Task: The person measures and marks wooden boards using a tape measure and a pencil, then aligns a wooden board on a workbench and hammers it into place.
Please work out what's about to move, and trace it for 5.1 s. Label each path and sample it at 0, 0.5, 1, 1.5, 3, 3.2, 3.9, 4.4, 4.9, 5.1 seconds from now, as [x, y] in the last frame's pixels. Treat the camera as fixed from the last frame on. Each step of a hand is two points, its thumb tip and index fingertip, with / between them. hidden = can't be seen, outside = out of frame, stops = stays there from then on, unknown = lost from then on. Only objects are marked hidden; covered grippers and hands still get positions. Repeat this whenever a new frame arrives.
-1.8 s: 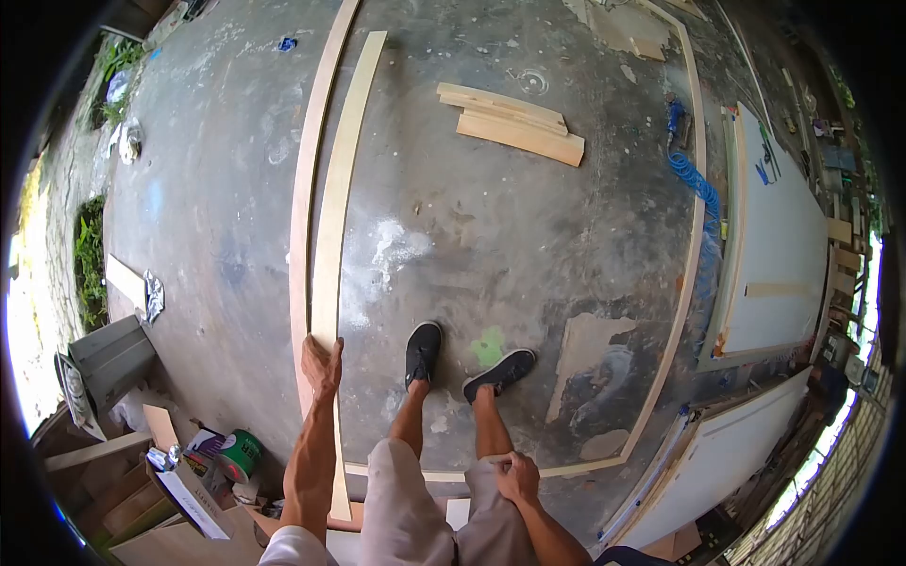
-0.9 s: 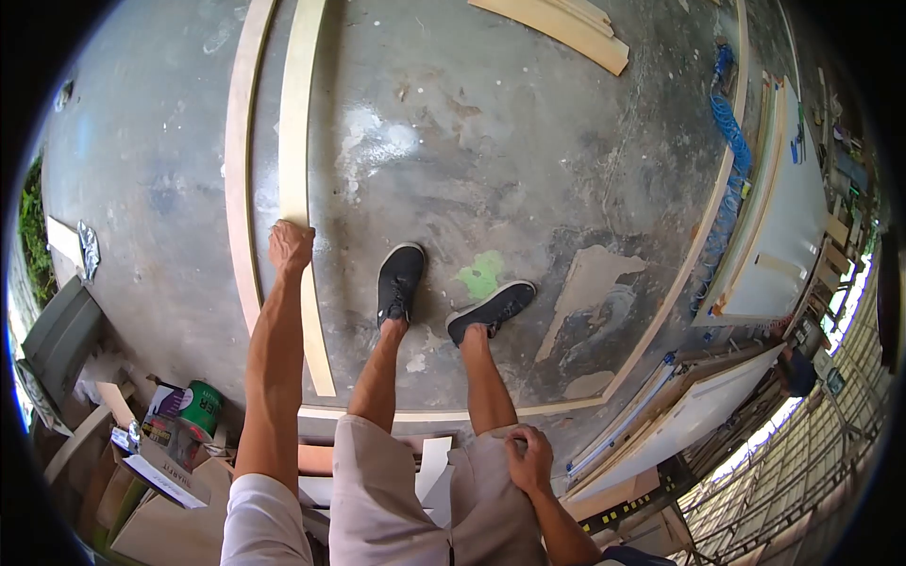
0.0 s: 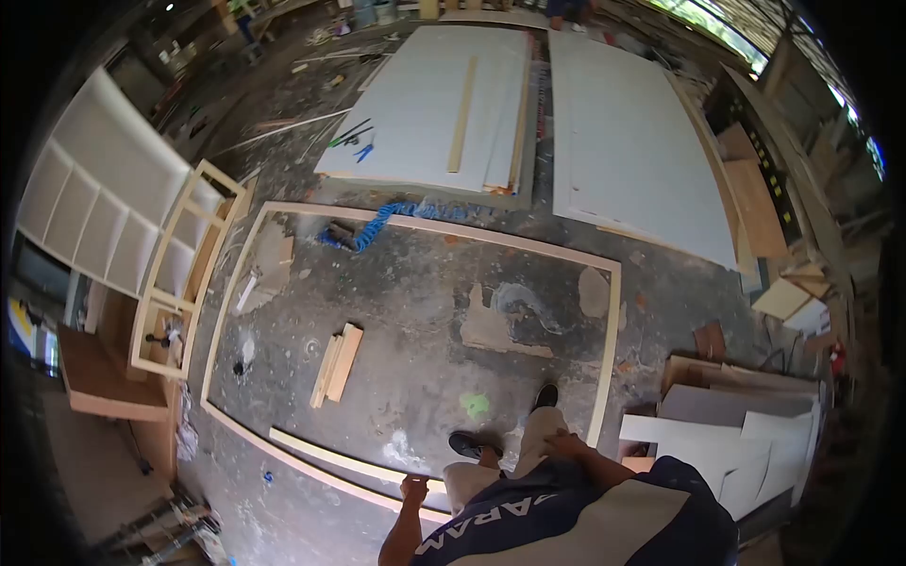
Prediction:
black tape measure with yellow blade: [238, 368] [238, 368] [238, 368] [238, 368] [238, 368] [238, 368] [254, 377] [297, 390] [326, 467] [315, 467]
left hand: [428, 475]/[424, 478] [486, 391]/[478, 393] [531, 399]/[520, 404] [445, 407]/[436, 406] [260, 474]/[269, 476] [265, 491]/[273, 494] [276, 493]/[284, 494] [269, 496]/[276, 498] [245, 525]/[250, 525] [247, 530]/[252, 532]
right hand: [540, 457]/[537, 448] [608, 428]/[607, 422] [633, 417]/[632, 412] [577, 391]/[577, 387] [255, 375]/[258, 370] [243, 377]/[240, 368] [252, 381]/[249, 373] [292, 396]/[296, 380] [318, 472]/[327, 453] [306, 469]/[318, 454]

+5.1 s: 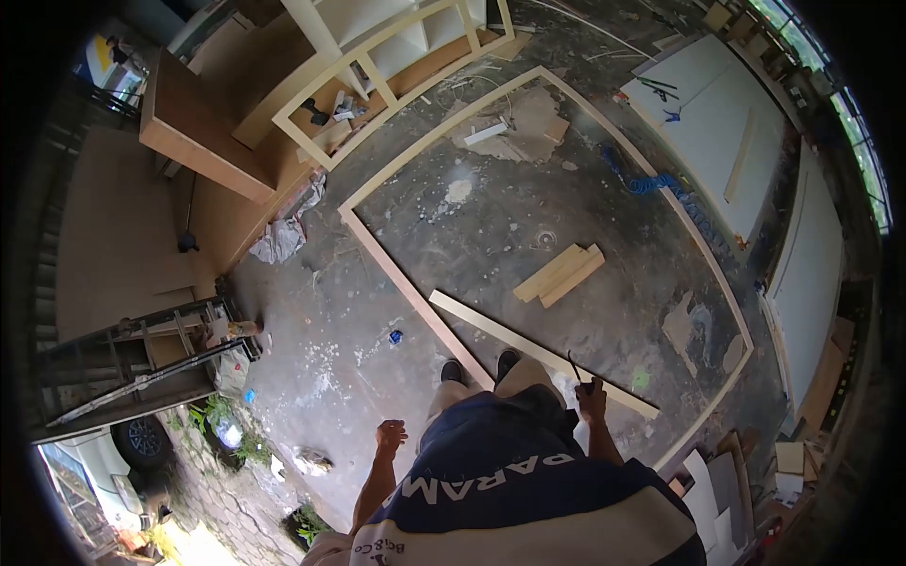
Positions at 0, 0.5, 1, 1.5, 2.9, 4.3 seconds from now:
long pale wooden strip: [542, 354] [542, 354] [542, 354] [542, 354] [542, 354] [581, 351]
black tape measure with yellow blade: [586, 389] [548, 409] [540, 472] [530, 483] [523, 513] [570, 427]
left hand: [402, 421]/[402, 423] [359, 391]/[361, 390] [393, 371]/[393, 370] [428, 366]/[430, 364] [532, 504]/[529, 505] [576, 421]/[574, 423]
right hand: [578, 388]/[595, 377] [541, 406]/[564, 401] [530, 467]/[553, 468] [519, 478]/[545, 482] [559, 525]/[557, 523] [604, 402]/[616, 394]

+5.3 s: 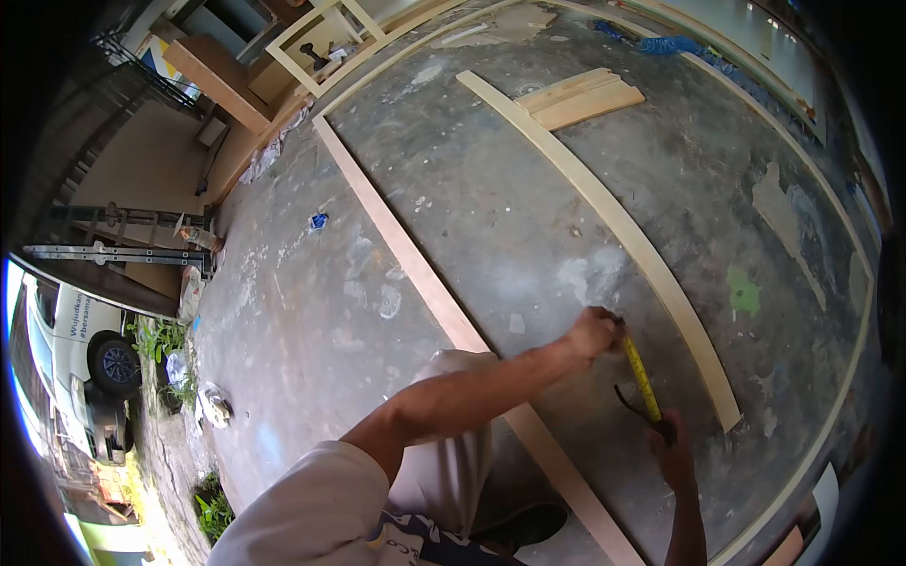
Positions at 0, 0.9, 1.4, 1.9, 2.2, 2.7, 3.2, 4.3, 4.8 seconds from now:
black tape measure with yellow blade: [662, 429] [587, 413] [677, 530] [585, 431] [563, 416] [548, 416] [570, 452] outside outside
left hand: [629, 327]/[619, 323] [499, 299]/[501, 303] [411, 213]/[411, 216] [434, 246]/[436, 248] [437, 262]/[439, 263] [495, 352]/[504, 345] [494, 353]/[491, 349] [511, 365]/[511, 354] [507, 358]/[506, 349]
right hand: [652, 435]/[660, 420] [580, 413]/[587, 403] [670, 531]/[670, 525] [577, 427]/[576, 425] [554, 413]/[556, 412] [538, 413]/[539, 417] [576, 456]/[574, 451] outside outside

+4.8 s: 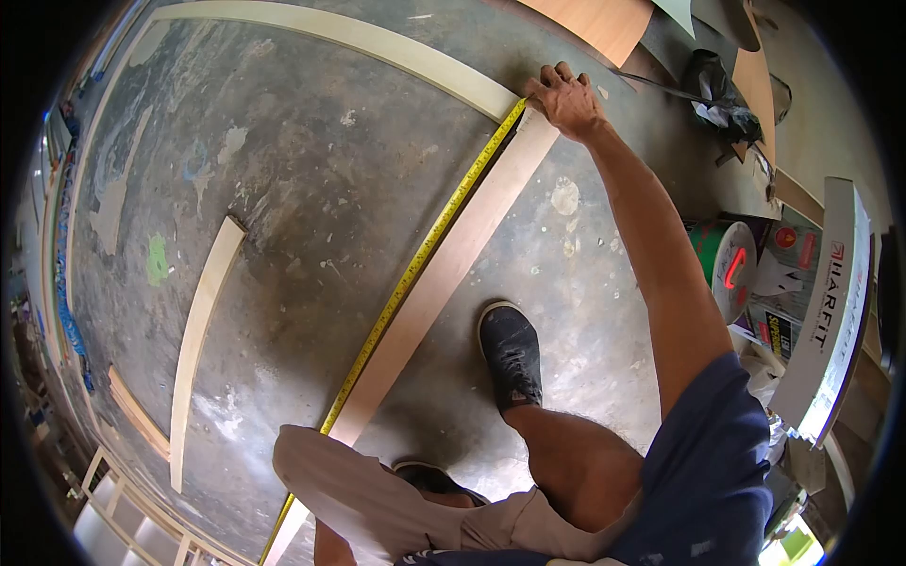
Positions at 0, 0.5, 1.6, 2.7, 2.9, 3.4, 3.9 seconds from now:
black tape measure with yellow blade: [537, 93] [564, 76] [536, 109] [539, 110] [537, 110] [533, 113] [526, 115]
right hand: [533, 102]/[535, 92] [565, 75]/[560, 63] [534, 112]/[541, 110] [542, 110]/[542, 111] [543, 113]/[541, 113] [533, 122]/[534, 114] [533, 116]/[525, 113]

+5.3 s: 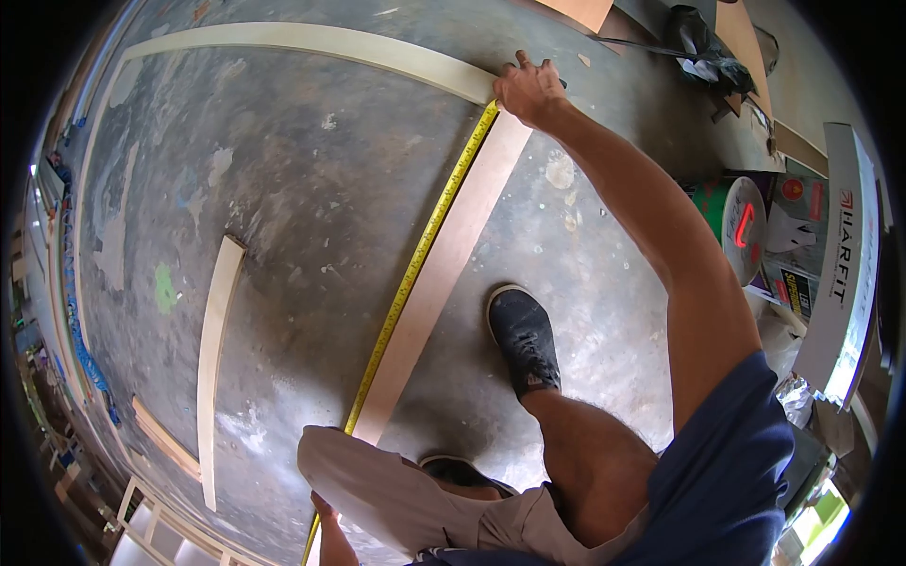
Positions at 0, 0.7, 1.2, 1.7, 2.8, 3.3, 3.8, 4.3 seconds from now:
black tape measure with yellow blade: [508, 93] [505, 92] [504, 91] [505, 91] [532, 266] hidden hidden hidden
left hand: [326, 481]/[325, 476] [326, 480]/[324, 475] [327, 480]/[325, 474] [327, 479]/[325, 475] [316, 538]/[316, 537] unknown
right hand: [515, 94]/[507, 93] [510, 89]/[507, 90] [512, 91]/[505, 88] [510, 92]/[507, 93] [525, 285]/[520, 275] unknown

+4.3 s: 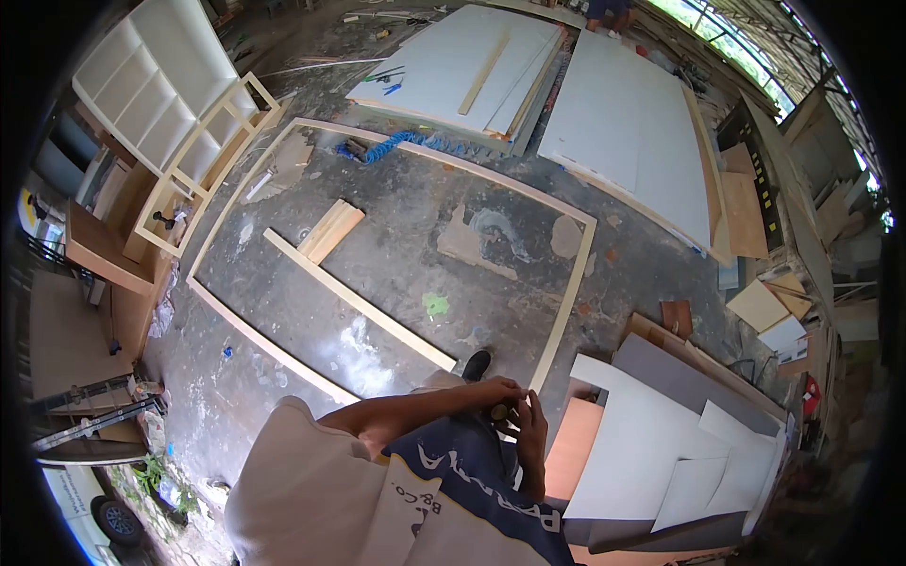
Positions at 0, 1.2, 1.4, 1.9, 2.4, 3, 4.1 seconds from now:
black tape measure with yellow blade: [503, 412] [582, 225] [616, 213] [671, 195] [752, 255] hidden [800, 353]
left hand: [526, 391]/[525, 398] [590, 220]/[586, 222] [594, 220]/[589, 221] [677, 196]/[675, 199] [756, 258]/[751, 259] [759, 288]/[756, 287] [801, 352]/[800, 350]
right hand: [524, 404]/[528, 393] [633, 322]/[630, 332] [627, 332]/[624, 343] [720, 290]/[713, 292] [744, 332]/[743, 336] [768, 396]/[762, 399] [802, 419]/[800, 421]

